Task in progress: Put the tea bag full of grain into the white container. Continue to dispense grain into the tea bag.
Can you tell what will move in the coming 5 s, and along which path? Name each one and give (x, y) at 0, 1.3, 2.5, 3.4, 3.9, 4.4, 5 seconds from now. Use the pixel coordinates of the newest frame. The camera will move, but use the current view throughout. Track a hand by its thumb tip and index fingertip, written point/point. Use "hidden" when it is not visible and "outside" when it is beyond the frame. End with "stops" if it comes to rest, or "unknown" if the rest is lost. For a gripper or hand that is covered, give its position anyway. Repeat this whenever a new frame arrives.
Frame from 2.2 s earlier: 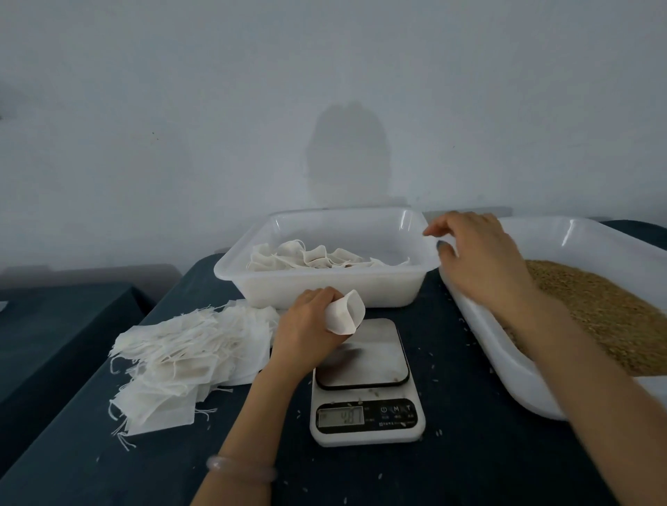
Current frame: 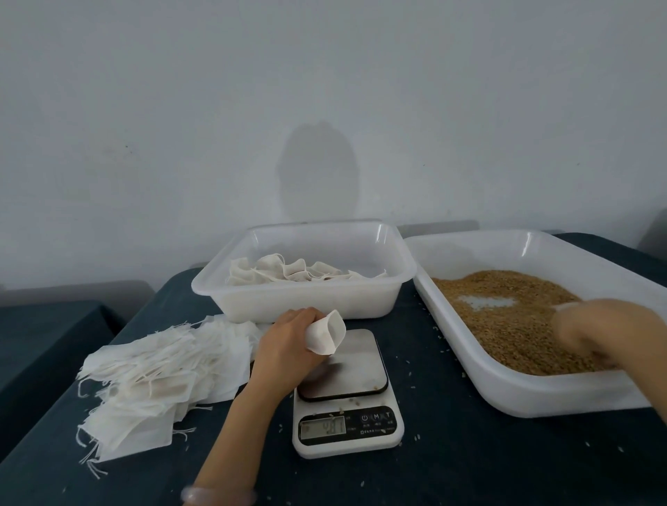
white drawstring tea bag: (325, 333) (321, 327) (314, 324) (318, 332) (318, 332) (319, 332) (317, 327)
clear plastic scoop: (558, 313) (487, 294) (371, 315) (364, 303) (366, 300) (369, 299) (376, 308)
left hand: (328, 344)/(324, 327) (335, 335)/(321, 326) (334, 333)/(323, 322) (343, 337)/(336, 329) (344, 335)/(341, 325) stops
right hand: (561, 335)/(559, 330) (489, 312)/(500, 322) (423, 310)/(402, 304) (400, 269)/(375, 265) (406, 259)/(378, 254) (411, 254)/(378, 250) (429, 287)/(405, 281)

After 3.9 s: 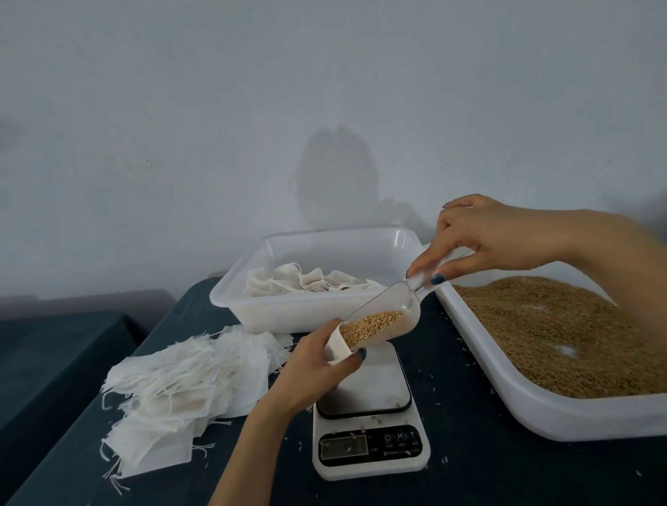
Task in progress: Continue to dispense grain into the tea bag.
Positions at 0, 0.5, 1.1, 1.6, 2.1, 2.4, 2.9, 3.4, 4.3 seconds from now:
white drawstring tea bag: (337, 346) (338, 347) (335, 342) (320, 333) (353, 353) (344, 357) (337, 364) (333, 362) (292, 275)
clear plastic scoop: (387, 314) (390, 313) (396, 322) (464, 263) (506, 317) (483, 298) (503, 317) stops
left hand: (364, 350)/(361, 339) (366, 349)/(363, 337) (364, 346)/(363, 336) (332, 315)/(346, 329) (346, 319)/(360, 315) (334, 325)/(335, 329) (318, 313)/(322, 309) (299, 308)/(295, 313) (274, 266)/(286, 255)
right hand: (429, 271)/(398, 266) (434, 267)/(398, 262) (454, 301)/(427, 294) (507, 269)/(494, 262) (523, 339)/(539, 346) (473, 288)/(465, 272) (387, 325)/(387, 329) (406, 328)/(402, 341) (405, 329)/(399, 345)

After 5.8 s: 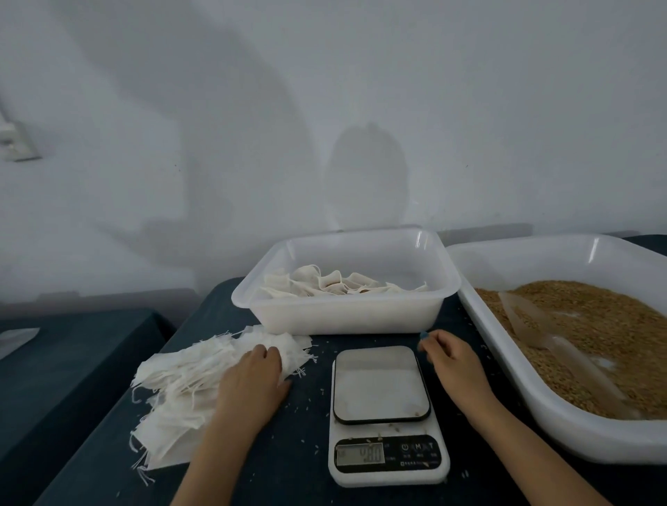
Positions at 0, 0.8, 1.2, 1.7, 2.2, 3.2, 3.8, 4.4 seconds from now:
left hand: (294, 372)/(279, 362) (349, 325)/(352, 329) (374, 354)/(356, 319) (366, 336)/(355, 332) (365, 326)/(352, 323) (381, 377)/(373, 351) (367, 373)/(363, 349) (362, 366)/(357, 342)
right hand: (422, 337)/(418, 353) (415, 323)/(394, 325) (396, 352)/(421, 345) (398, 345)/(405, 342) (388, 355)/(387, 340) (367, 384)/(380, 371) (402, 348)/(395, 348) (530, 328)/(556, 324)

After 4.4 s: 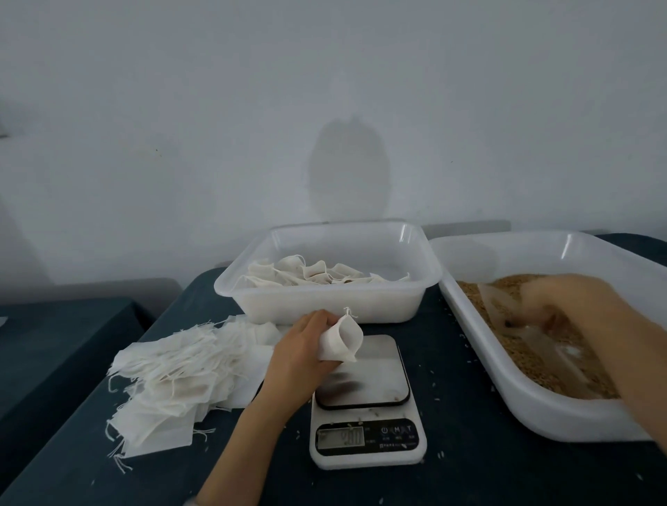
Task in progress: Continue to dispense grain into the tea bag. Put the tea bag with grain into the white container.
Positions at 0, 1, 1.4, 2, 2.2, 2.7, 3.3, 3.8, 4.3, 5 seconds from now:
white drawstring tea bag: (341, 339) (340, 342) (342, 343) (326, 326) (328, 327) (318, 326) (338, 342) (341, 343) (339, 342) (319, 327)
clear plastic scoop: (504, 311) (495, 284) (478, 294) (491, 266) (468, 247) (374, 304) (378, 309) (377, 308) (378, 308) (400, 278)
left hand: (344, 354)/(340, 330) (340, 358)/(339, 333) (342, 359)/(340, 333) (348, 331)/(337, 320) (349, 335)/(338, 323) (333, 338)/(329, 316) (362, 352)/(344, 322) (362, 354)/(349, 326) (361, 352)/(352, 323) (337, 325)/(342, 318)
right hand: (506, 318)/(530, 314) (523, 295)/(526, 290) (490, 303)/(490, 312) (503, 274)/(509, 289) (493, 262)/(493, 269) (412, 296)/(396, 290) (399, 285)/(384, 270) (398, 278)/(380, 266) (407, 278)/(389, 265) (436, 276)/(420, 273)

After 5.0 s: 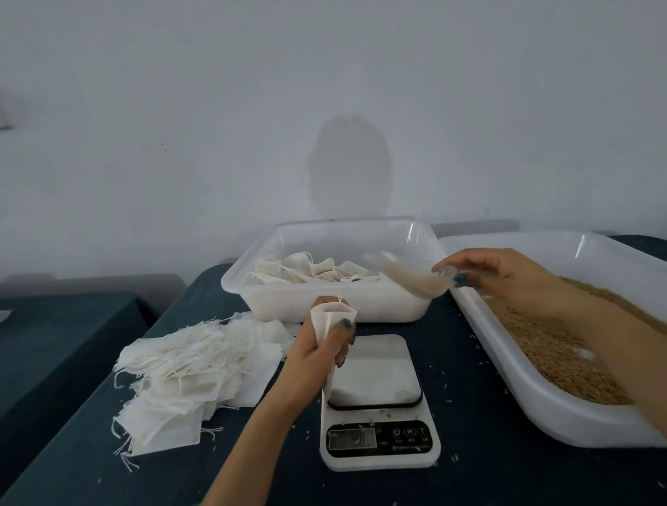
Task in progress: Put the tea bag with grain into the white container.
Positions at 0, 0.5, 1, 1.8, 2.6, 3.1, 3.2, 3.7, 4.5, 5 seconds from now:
white drawstring tea bag: (331, 326) (342, 318) (358, 340) (346, 348) (352, 347) (304, 257) (300, 266) (277, 273) hidden hidden
clear plastic scoop: (414, 276) (504, 295) (508, 303) (516, 316) stops
left hand: (350, 324)/(355, 317) (341, 295)/(349, 298) (338, 312)/(342, 307) (305, 302)/(311, 301) (328, 317)/(332, 306) (277, 237)/(301, 228) (279, 251)/(294, 253) (237, 309)/(222, 315) (229, 320)/(218, 322) (155, 355)/(155, 362)
right hand: (451, 275)/(434, 272) (528, 297)/(551, 315) (441, 280)/(437, 275) (417, 328)/(427, 355) (415, 329)/(426, 356) stops

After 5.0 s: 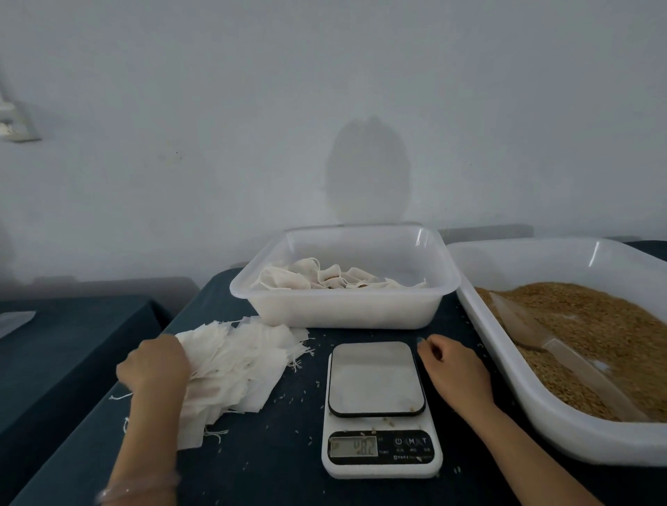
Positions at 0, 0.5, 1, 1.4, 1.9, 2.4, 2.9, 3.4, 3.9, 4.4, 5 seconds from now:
white drawstring tea bag: hidden (238, 277) (371, 338) (381, 342) (386, 337) (368, 343) (370, 339) (367, 333) (364, 346) (360, 348) (359, 355)
left hand: (166, 357)/(166, 364) (219, 274)/(225, 278) (359, 328)/(357, 326) (372, 341)/(367, 338) (380, 347)/(367, 342) (365, 331)/(350, 311) (360, 327)/(346, 334) (343, 310)/(345, 321) (378, 365)/(362, 324) (375, 365)/(364, 325) (370, 371)/(364, 336)
right hand: (420, 340)/(433, 366) (421, 339)/(435, 366) (413, 323)/(395, 342) (391, 340)/(387, 341) (385, 350)/(385, 344) (397, 332)/(399, 335) (401, 329)/(393, 336) (384, 353)/(383, 321) (374, 370)/(374, 341) (378, 355)/(370, 340) (370, 370)/(360, 351)

